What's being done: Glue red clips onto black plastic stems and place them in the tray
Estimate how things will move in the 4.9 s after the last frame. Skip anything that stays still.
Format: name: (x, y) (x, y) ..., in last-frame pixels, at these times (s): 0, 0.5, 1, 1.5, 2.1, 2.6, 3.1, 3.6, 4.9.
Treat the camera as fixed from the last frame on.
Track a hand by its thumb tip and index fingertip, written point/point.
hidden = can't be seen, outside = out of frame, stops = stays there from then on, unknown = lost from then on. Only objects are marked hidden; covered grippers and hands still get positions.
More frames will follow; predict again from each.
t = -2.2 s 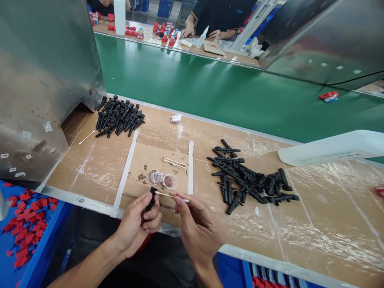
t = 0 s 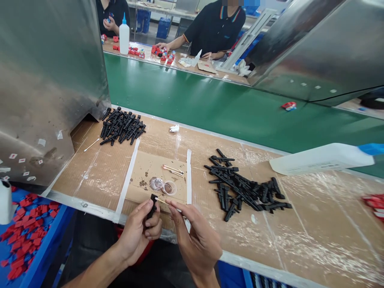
black plastic stem: (151, 210) (150, 210) (147, 213) (156, 251) (176, 262) (173, 260) (159, 270) (165, 264) outside
cotton swab: (169, 205) (168, 207) (177, 188) stops
red clip with blue end: hidden hidden hidden hidden hidden hidden (96, 236) (149, 230) (174, 283)
left hand: (152, 200)/(160, 210) (152, 200)/(159, 211) (147, 204)/(154, 216) (156, 249)/(157, 268) (50, 218)/(53, 225) unknown
right hand: (173, 211)/(170, 202) (172, 215)/(167, 205) (185, 190)/(182, 184) (167, 245)/(157, 226) (181, 256)/(174, 239) (177, 254)/(172, 236) (170, 255)/(165, 236) (173, 261)/(174, 243) outside/(166, 255)

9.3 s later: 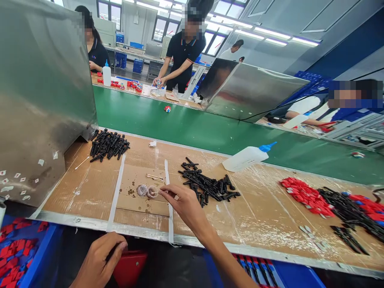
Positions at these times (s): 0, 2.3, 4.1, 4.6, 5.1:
red clip with blue end: hidden (27, 266) hidden hidden (103, 189)
black plastic stem: hidden hidden (221, 205) (180, 213) (145, 220)
left hand: (124, 246)/(127, 251) (18, 277)/(28, 252) unknown
right hand: (160, 192)/(159, 192) (158, 193)/(155, 190) (225, 209)/(206, 198) unknown

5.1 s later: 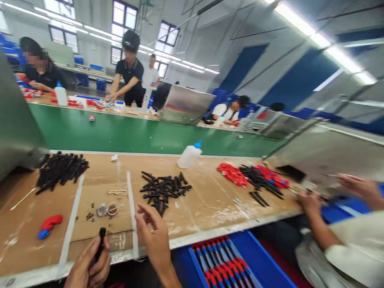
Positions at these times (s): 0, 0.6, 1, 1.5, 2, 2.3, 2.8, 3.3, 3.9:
cotton swab: (118, 208) (114, 207) (119, 205) (124, 205) (122, 211) (115, 218) (113, 221) (112, 222) (106, 225)
black plastic stem: (100, 245) (96, 239) (97, 236) (98, 234) (99, 234) (98, 234) (98, 235) (97, 236) (97, 238)
left hand: (100, 236)/(109, 246) (96, 229)/(104, 240) (97, 228)/(104, 233) (98, 227)/(105, 233) (98, 228)/(104, 234) (98, 227)/(104, 234) (97, 228)/(103, 235) stops
right hand: (138, 214)/(137, 205) (116, 209)/(115, 206) (123, 205)/(123, 202) (127, 206)/(129, 203) (126, 213)/(127, 208) (120, 221)/(118, 216) (118, 224)/(116, 219) (118, 227)/(114, 221) (114, 227)/(104, 221)

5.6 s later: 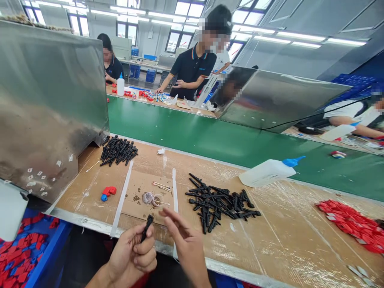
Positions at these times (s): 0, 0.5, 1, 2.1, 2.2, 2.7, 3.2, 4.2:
red clip with blue end: (109, 192) (109, 192) (106, 192) (148, 231) (149, 231) (149, 229) (149, 231) (151, 264)
black plastic stem: (146, 229) (166, 245) (166, 247) (157, 244) (158, 245) (164, 248) (153, 245) hidden
left hand: (145, 223)/(150, 235) (148, 231)/(149, 245) (113, 194)/(110, 188) (142, 221)/(151, 220) (145, 227)/(156, 221) (149, 234)/(156, 217) (149, 234)/(156, 224) (150, 265)/(157, 232)
right hand: (166, 217)/(163, 208) (177, 237)/(171, 225) (176, 241)/(172, 231) (156, 248)/(158, 238) (158, 248)/(160, 239) (166, 246)/(167, 237) (157, 248)/(157, 238) outside/(147, 251)

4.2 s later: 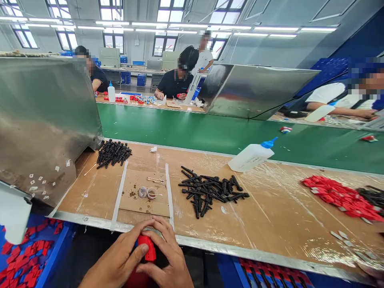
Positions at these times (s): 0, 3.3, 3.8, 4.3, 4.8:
red clip with blue end: (147, 247) hidden hidden (118, 206) (165, 217)
black plastic stem: hidden hidden hidden (122, 218) (159, 225)

